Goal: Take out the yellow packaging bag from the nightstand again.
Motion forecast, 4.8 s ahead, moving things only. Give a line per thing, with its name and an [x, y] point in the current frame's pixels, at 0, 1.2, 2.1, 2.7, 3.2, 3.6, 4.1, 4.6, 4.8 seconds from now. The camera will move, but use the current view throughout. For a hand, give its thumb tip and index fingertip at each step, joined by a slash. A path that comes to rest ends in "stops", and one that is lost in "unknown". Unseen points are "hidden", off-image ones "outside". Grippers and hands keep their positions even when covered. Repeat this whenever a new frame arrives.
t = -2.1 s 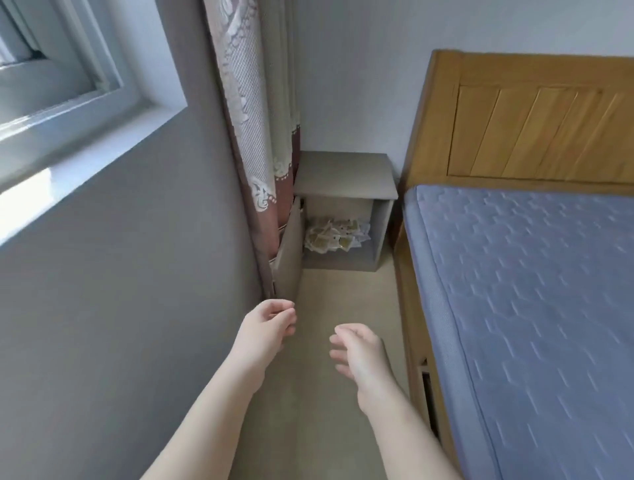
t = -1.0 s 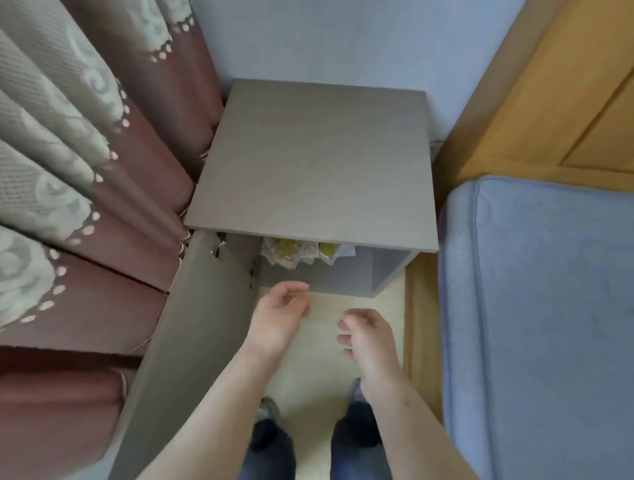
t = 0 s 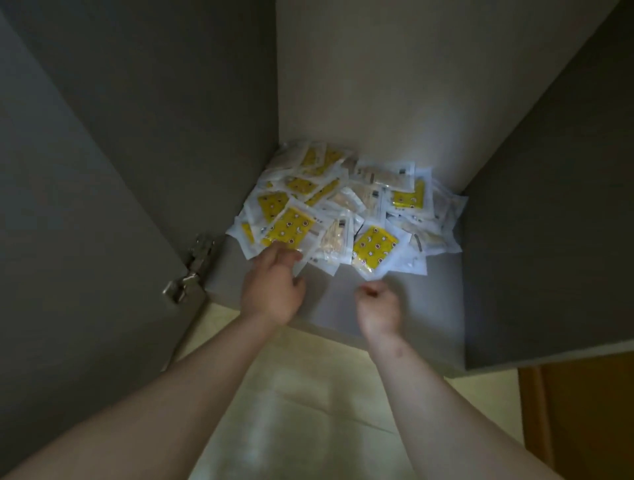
bunch of yellow and white packets: [291, 231] [294, 284] [286, 298] [297, 313] [295, 315] [264, 296] [250, 290] [249, 283] [216, 322]
bunch of yellow and white packets: [375, 247] [394, 278] [367, 288] [375, 299] [351, 322] [341, 308] [321, 306] [302, 302] [283, 336]
left hand: [299, 273]/[299, 248] [270, 339]/[300, 301] [260, 345]/[297, 298] [274, 320]/[302, 301] [259, 334]/[300, 289] [267, 303]/[270, 286] [279, 299]/[288, 288] [288, 298]/[290, 290] [263, 337]/[264, 328]
right hand: [357, 291]/[351, 287] [341, 309]/[353, 276] [305, 322]/[330, 267] [347, 343]/[351, 279] [366, 385]/[349, 337] [352, 351]/[352, 334] [326, 295]/[319, 302] [299, 300]/[314, 282] [278, 335]/[287, 317]

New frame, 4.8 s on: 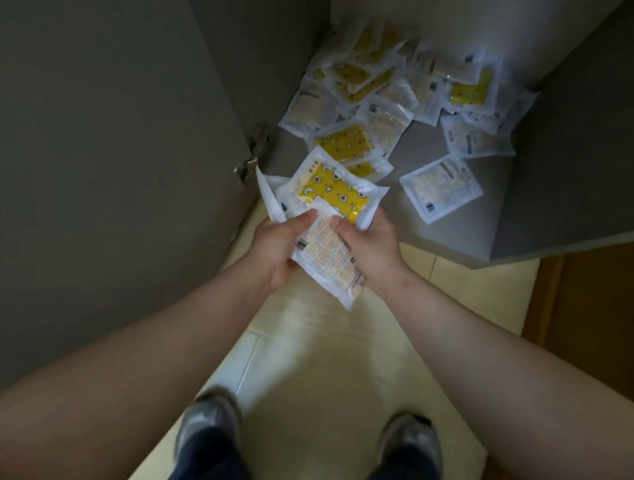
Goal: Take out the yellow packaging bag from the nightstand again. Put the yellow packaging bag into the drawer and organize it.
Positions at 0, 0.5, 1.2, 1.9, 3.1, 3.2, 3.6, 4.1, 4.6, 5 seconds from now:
bunch of yellow and white packets: [279, 200] outside hidden hidden hidden hidden hidden hidden hidden hidden

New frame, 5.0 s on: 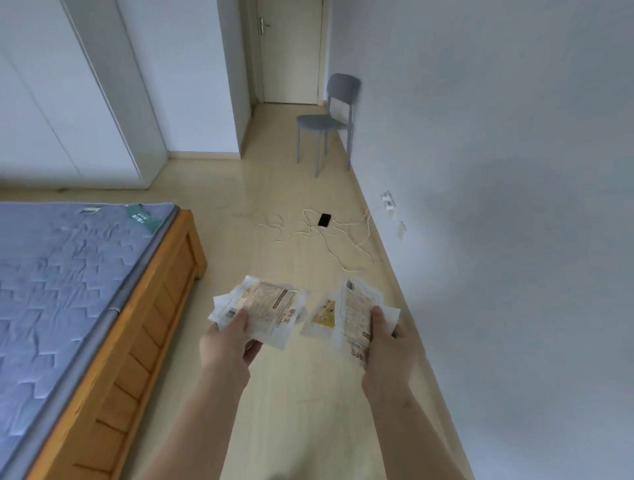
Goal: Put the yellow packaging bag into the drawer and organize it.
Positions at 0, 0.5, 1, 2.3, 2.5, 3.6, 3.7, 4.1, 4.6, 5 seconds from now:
bunch of yellow and white packets: [262, 311] [226, 177] [218, 130] [55, 87] [3, 91] outside outside outside outside outside
bunch of yellow and white packets: [352, 319] [285, 182] [264, 129] [77, 77] [29, 79] outside outside outside outside outside
left hand: [243, 308]/[238, 306] [215, 175]/[213, 179] [213, 128]/[210, 132] [54, 87]/[35, 88] [1, 96]/outside outside outside outside outside outside
right hand: [371, 304]/[367, 326] [296, 172]/[290, 174] [269, 120]/[273, 124] [86, 73]/[84, 75] [33, 74]/[29, 75] outside outside outside outside outside

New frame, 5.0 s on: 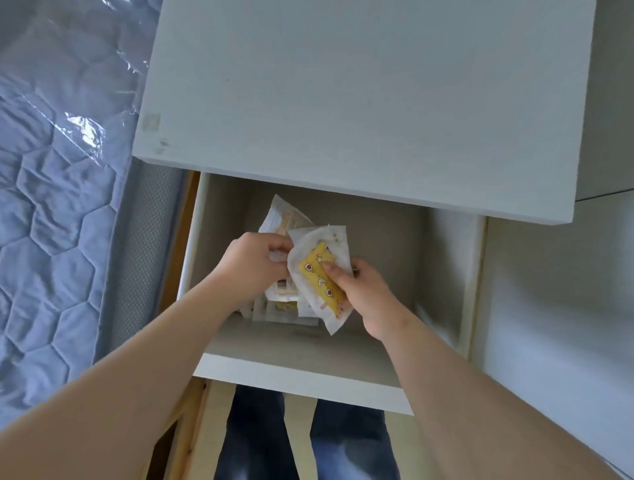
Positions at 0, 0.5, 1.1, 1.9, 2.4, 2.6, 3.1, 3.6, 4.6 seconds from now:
bunch of yellow and white packets: [280, 267] [280, 283] [281, 281] [279, 280] [286, 282] [283, 281] [275, 280] [269, 278] [279, 280]
bunch of yellow and white packets: [323, 274] [363, 274] [353, 287] [366, 295] [381, 260] [375, 275] [350, 296] [326, 284] [351, 297]
left hand: [300, 264]/[303, 253] [263, 298]/[328, 242] [287, 277]/[291, 240] [312, 276]/[309, 270] [310, 280]/[306, 276] [342, 277]/[327, 256] [318, 277]/[308, 267] [311, 279]/[323, 238] [319, 282]/[310, 234]
right hand: [320, 260]/[326, 259] [367, 256]/[369, 257] [366, 283]/[364, 277] [381, 287]/[381, 281] [398, 249]/[398, 247] [393, 259]/[396, 257] [371, 285]/[370, 283] [338, 287]/[344, 275] [365, 292]/[375, 287]

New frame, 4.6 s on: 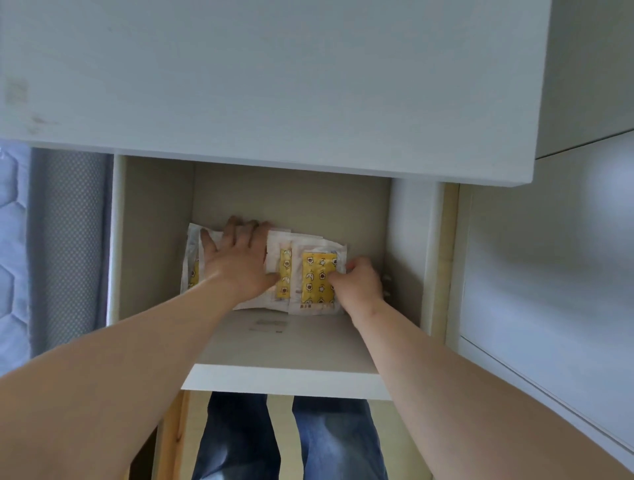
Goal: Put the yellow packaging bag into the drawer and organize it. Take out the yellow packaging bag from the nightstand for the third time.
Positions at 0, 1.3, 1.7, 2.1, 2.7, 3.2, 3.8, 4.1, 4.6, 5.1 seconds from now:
bunch of yellow and white packets: [238, 267] [245, 353] [245, 353] hidden hidden hidden hidden hidden hidden hidden
bunch of yellow and white packets: [317, 277] [312, 329] [312, 329] hidden hidden hidden hidden hidden hidden hidden

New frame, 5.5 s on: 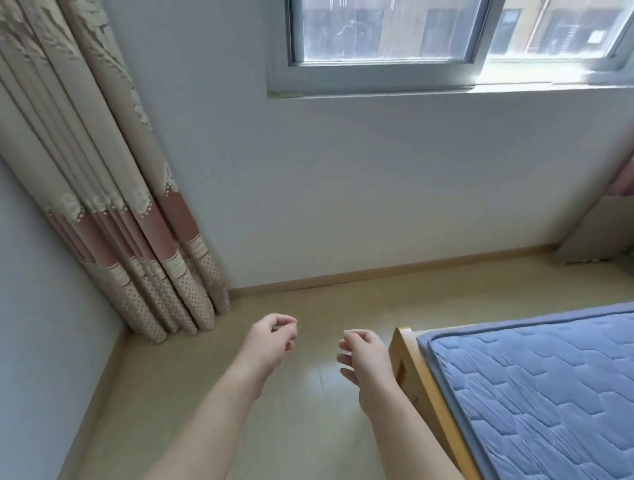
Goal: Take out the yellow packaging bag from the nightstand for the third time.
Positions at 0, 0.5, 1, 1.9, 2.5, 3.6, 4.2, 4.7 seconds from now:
left hand: [291, 326]/[299, 325] [368, 183]/[373, 184] [465, 152]/[469, 151] outside outside outside outside outside
right hand: [344, 338]/[341, 338] [392, 195]/[390, 195] [482, 169]/[481, 166] outside outside outside outside outside

